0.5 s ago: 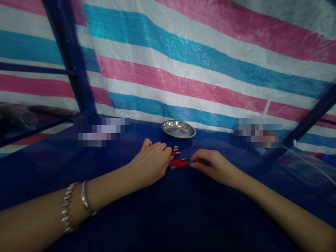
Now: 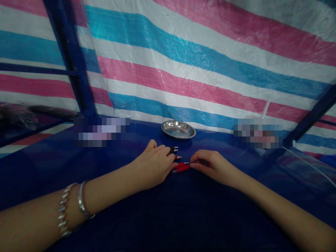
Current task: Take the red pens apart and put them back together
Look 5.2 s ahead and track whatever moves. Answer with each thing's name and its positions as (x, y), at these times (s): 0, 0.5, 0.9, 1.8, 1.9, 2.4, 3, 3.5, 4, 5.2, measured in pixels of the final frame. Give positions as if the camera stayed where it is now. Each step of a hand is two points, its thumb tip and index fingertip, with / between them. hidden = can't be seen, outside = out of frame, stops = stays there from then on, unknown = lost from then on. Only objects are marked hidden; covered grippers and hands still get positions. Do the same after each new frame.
red pen with silver tip: (180, 165) (178, 161) (178, 164) (180, 156) (180, 156) (180, 157) (180, 158) (180, 159) (181, 158) (183, 163)
short red pen grip section: (182, 169) (185, 174) (188, 184) (186, 170) (187, 170) (188, 175) (180, 175) (182, 182) stops
right hand: (192, 166)/(191, 167) (192, 167)/(191, 167) (191, 180)/(189, 166) (197, 176)/(191, 169) (200, 174)/(191, 170) (200, 173)/(193, 172) (194, 173)/(191, 166) (191, 179)/(190, 166) (193, 163)/(193, 162) (193, 165)/(191, 167)

